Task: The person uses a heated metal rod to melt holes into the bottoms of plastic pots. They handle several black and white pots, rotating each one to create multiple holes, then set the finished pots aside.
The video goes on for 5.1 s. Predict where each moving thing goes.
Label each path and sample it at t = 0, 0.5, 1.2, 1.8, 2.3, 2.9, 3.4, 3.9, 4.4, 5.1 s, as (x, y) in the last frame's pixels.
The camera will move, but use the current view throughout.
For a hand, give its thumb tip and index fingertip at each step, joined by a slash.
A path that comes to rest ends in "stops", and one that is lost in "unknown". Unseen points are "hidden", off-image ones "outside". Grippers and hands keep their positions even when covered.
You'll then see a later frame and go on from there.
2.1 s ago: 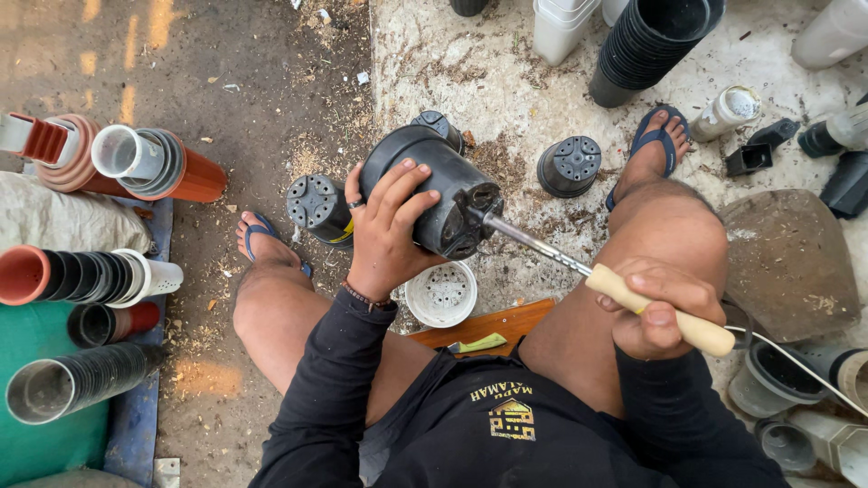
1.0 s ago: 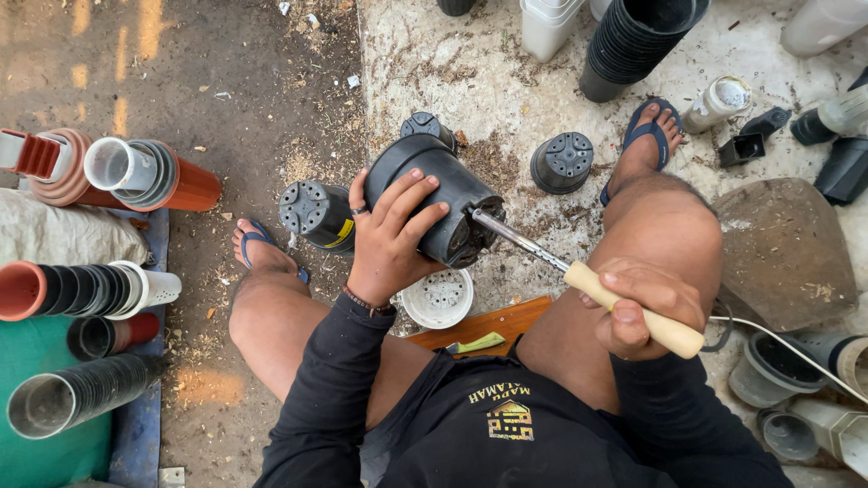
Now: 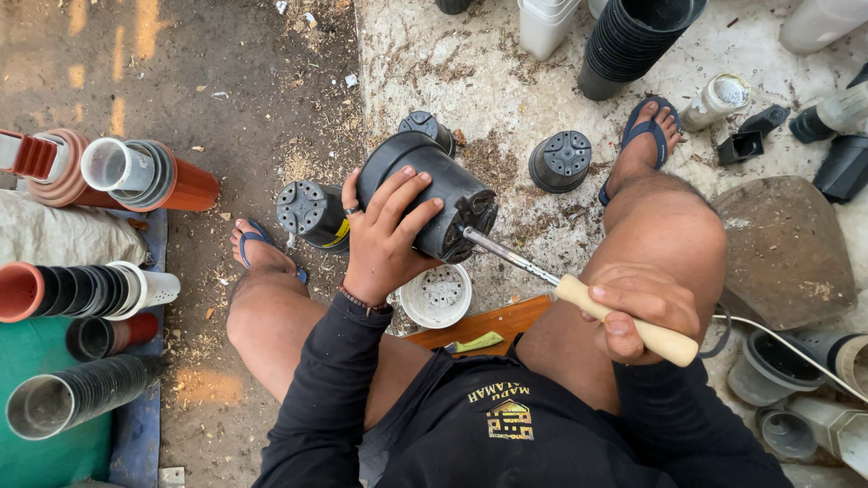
soldering iron with wooden handle: (575, 290) (572, 292) (737, 257) outside outside outside (841, 183) (844, 219) (840, 196) (821, 184)
black plastic pot: (427, 197) (428, 194) (458, 194) outside outside outside stops
black plastic pot: (427, 129) (427, 129) (427, 129) (427, 129) (427, 129) (427, 129) (430, 135) (434, 118) (452, 62) (475, 64)
left hand: (455, 246)/(438, 201) (457, 245)/(439, 200) (465, 248)/(421, 182) (604, 51)/outside unknown
right hand: (616, 310)/(601, 289) (612, 309)/(599, 289) (833, 297)/(774, 275) outside outside outside outside/(839, 302) outside/(829, 287) outside/(839, 277) outside/(841, 217)

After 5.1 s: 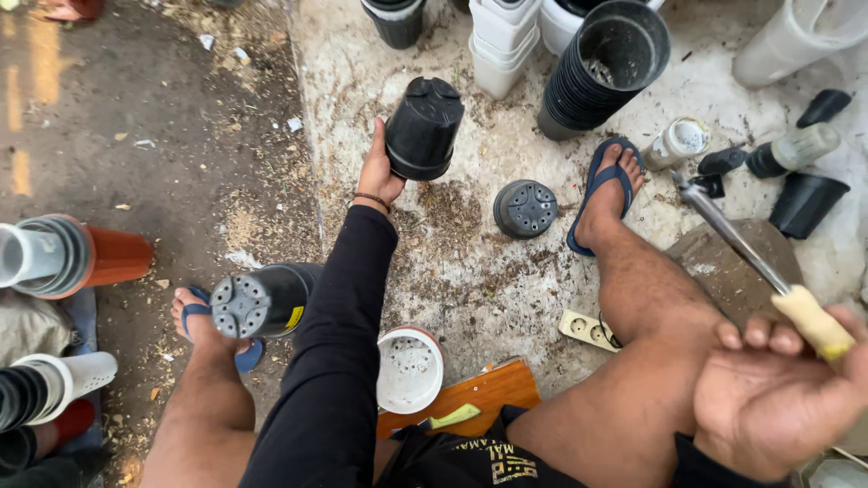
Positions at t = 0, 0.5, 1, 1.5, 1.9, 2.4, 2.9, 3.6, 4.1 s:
soldering iron with wooden handle: (795, 302) (717, 224) (662, 318) (607, 345) (600, 354) (585, 351) (593, 352) (590, 360) (614, 368)
black plastic pot: (423, 129) (344, 206) (339, 268) (346, 274) (339, 275) (341, 273) (344, 273) (345, 275) (347, 282)
left hand: (376, 120)/(404, 116) (250, 209)/(302, 179) (244, 293)/(280, 247) (248, 299)/(279, 253) (248, 307)/(274, 262) (260, 311)/(279, 277) stops
right hand: outside/(818, 343) (798, 216)/(741, 230) (732, 329)/(681, 319) (660, 360)/(627, 331) (651, 368)/(624, 337) (633, 362)/(607, 342) (637, 361)/(614, 345) (628, 372)/(611, 348) (670, 386)/(643, 356)

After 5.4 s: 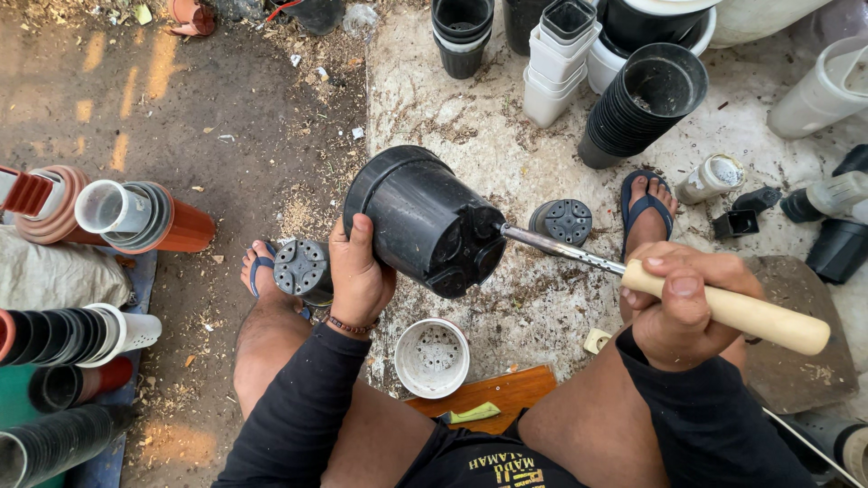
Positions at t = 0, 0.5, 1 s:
soldering iron with wooden handle: (640, 277) (648, 292) (637, 292)
black plastic pot: (423, 221) (436, 234) (436, 227)
left hand: (355, 221)/(375, 203) (369, 209)/(399, 199) (374, 214)/(395, 202)
right hand: (686, 278)/(664, 275) (702, 300)/(682, 279) (679, 301)/(663, 282)

